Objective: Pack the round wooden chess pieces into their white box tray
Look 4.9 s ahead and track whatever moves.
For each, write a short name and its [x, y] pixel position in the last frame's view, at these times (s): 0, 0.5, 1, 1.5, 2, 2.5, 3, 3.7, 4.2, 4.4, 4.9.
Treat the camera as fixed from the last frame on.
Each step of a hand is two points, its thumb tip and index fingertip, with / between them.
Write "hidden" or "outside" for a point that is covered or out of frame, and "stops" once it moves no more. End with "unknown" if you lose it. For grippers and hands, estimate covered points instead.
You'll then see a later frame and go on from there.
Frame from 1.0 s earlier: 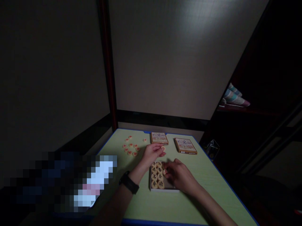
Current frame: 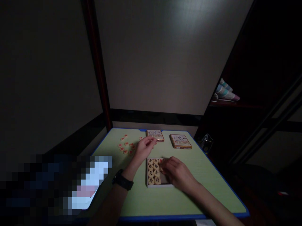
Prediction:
left hand: [157, 139]/[155, 140] [147, 134]/[148, 137] [112, 152]/[120, 147] [118, 146]/[121, 146] [122, 142]/[125, 138] [125, 145]/[129, 144] [127, 143]/[128, 144] [121, 149]/[124, 150] [122, 149]/[124, 150] [132, 146]/[134, 146] [168, 157]/[168, 154]
right hand: [164, 170]/[161, 170] [165, 166]/[162, 166] [166, 162]/[164, 165] [166, 161]/[165, 165] [166, 161]/[165, 165] [166, 161]/[165, 165] [166, 161]/[165, 165] [166, 161]/[165, 164] [166, 161]/[165, 165] [167, 160]/[165, 163] [170, 158]/[167, 153]

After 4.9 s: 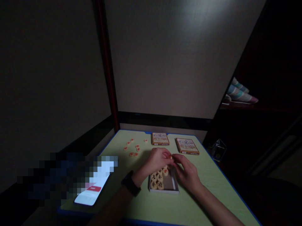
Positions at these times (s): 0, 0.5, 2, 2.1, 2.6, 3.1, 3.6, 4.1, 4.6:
round wooden chess piece, red character: [171, 158] [171, 175] hidden hidden hidden hidden hidden hidden hidden
round wooden chess piece, red character: hidden [162, 154] [166, 158] [166, 158] [167, 164] [167, 170] stops
left hand: [172, 162]/[172, 158] [162, 158]/[164, 152] [163, 159]/[167, 157] [162, 160]/[167, 158] [170, 166]/[171, 163] [169, 179]/[170, 167] [170, 176]/[170, 169] [171, 174]/[169, 169] [173, 179]/[169, 169]
right hand: [174, 163]/[171, 157] [175, 177]/[170, 176] [176, 174]/[170, 173] [176, 174]/[169, 171] [170, 169]/[164, 161] [174, 174]/[169, 174] [175, 176]/[169, 174] [177, 174]/[171, 170] [174, 162]/[170, 162]

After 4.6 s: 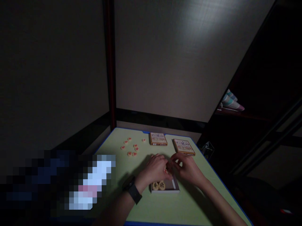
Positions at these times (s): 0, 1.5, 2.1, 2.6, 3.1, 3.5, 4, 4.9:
round wooden chess piece, red character: [144, 141] hidden [159, 150] [169, 179] [166, 180] [165, 179] [166, 178] hidden
round wooden chess piece, red character: hidden hidden [156, 148] [160, 151] [161, 152] [163, 152] [164, 152] [162, 150]
left hand: [172, 179]/[168, 169] [131, 152]/[132, 149] [161, 147]/[160, 148] [162, 149]/[161, 151] [162, 151]/[163, 152] [164, 151]/[163, 150] [168, 155]/[163, 151] [166, 153]/[162, 149]
right hand: [174, 162]/[170, 162] [135, 147]/[133, 145] [160, 153]/[158, 147] [173, 185]/[167, 180] [169, 184]/[163, 181] [167, 182]/[166, 178] [171, 166]/[172, 166] [170, 179]/[167, 176]

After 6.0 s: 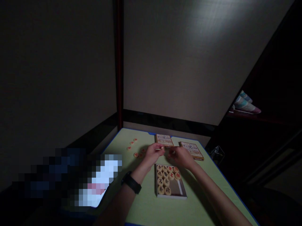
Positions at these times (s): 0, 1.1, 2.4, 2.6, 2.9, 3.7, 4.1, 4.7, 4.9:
round wooden chess piece, red character: [162, 148] hidden hidden hidden hidden hidden hidden [131, 133] [129, 133]
left hand: [168, 150]/[164, 147] [166, 147]/[164, 148] [167, 149]/[166, 149] [167, 149]/[166, 149] [167, 149]/[166, 149] [168, 150]/[166, 149] [166, 149]/[164, 149] [127, 125]/[128, 125] [120, 127]/[120, 126]
right hand: [171, 155]/[169, 155] [173, 179]/[173, 179] [178, 184]/[178, 188] [180, 185]/[179, 188] [179, 186]/[177, 188] [179, 186]/[179, 188] [180, 186]/[178, 190] [152, 145]/[148, 147] [138, 142]/[134, 140]

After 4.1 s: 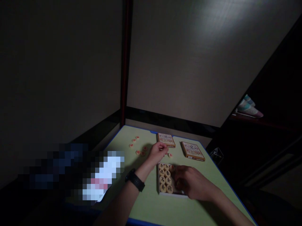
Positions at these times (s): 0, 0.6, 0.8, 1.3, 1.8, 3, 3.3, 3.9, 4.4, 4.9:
round wooden chess piece, red character: hidden [135, 130] [132, 130] [127, 131] [141, 133] [163, 147] stops
round wooden chess piece, red character: [137, 138] [135, 137] [134, 137] [132, 136] hidden [180, 170] [175, 174] [175, 173] hidden hidden
left hand: [169, 148]/[167, 148] [131, 122]/[132, 123] [124, 124]/[124, 123] [122, 126]/[124, 125] [140, 128]/[143, 132] [166, 148]/[164, 151] stops
right hand: [182, 185]/[179, 189] [155, 144]/[150, 145] [140, 140]/[137, 138] [137, 139]/[132, 140] [150, 139]/[146, 138] [180, 173]/[174, 172] [174, 177]/[173, 176] [168, 179]/[173, 175] [178, 183]/[174, 180] [175, 185]/[171, 183]

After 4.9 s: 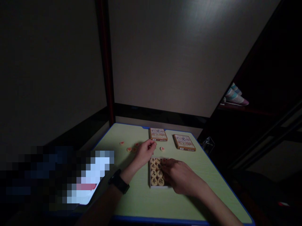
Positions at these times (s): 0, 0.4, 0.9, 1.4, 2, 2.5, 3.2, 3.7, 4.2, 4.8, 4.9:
round wooden chess piece, red character: [155, 143] [155, 143] [155, 144] [158, 147] [159, 149] [160, 150] [152, 141] [159, 146] [158, 149] [172, 172] [170, 173]
left hand: [155, 144]/[156, 146] [156, 144]/[156, 147] [158, 145]/[157, 145] [160, 149]/[160, 145] [162, 152]/[161, 146] [163, 156]/[162, 148] [156, 144]/[152, 139] [160, 148]/[160, 146] [160, 151]/[159, 144] [155, 146]/[155, 144] [154, 147]/[157, 145]
right hand: [166, 177]/[163, 176] [166, 168]/[165, 167] [167, 169]/[165, 167] [175, 176]/[170, 174] [174, 176]/[173, 179] [175, 176]/[172, 179] [163, 150]/[160, 149] [160, 147]/[157, 143] [157, 153]/[155, 148] [174, 176]/[167, 172] [173, 177]/[166, 175]

